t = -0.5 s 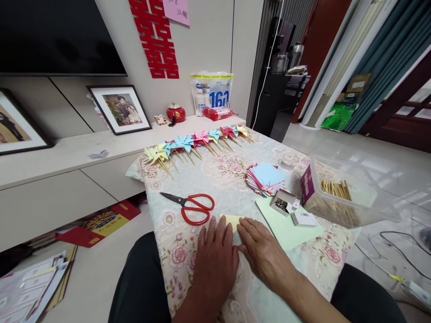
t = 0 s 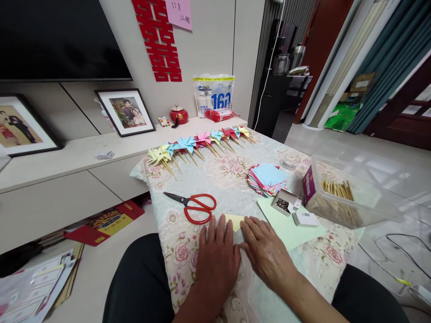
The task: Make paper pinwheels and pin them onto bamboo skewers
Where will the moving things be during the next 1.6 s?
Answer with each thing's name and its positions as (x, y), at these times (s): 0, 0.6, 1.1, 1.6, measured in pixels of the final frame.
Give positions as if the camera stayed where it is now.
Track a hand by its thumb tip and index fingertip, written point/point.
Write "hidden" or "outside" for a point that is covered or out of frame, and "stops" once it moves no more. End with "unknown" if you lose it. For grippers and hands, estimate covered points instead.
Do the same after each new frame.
left hand: (233, 242)/(231, 222) (232, 242)/(232, 222) (232, 244)/(232, 223) (220, 241)/(226, 228)
right hand: (243, 241)/(240, 224) (244, 242)/(239, 222) (246, 234)/(237, 223) (240, 225)/(240, 229)

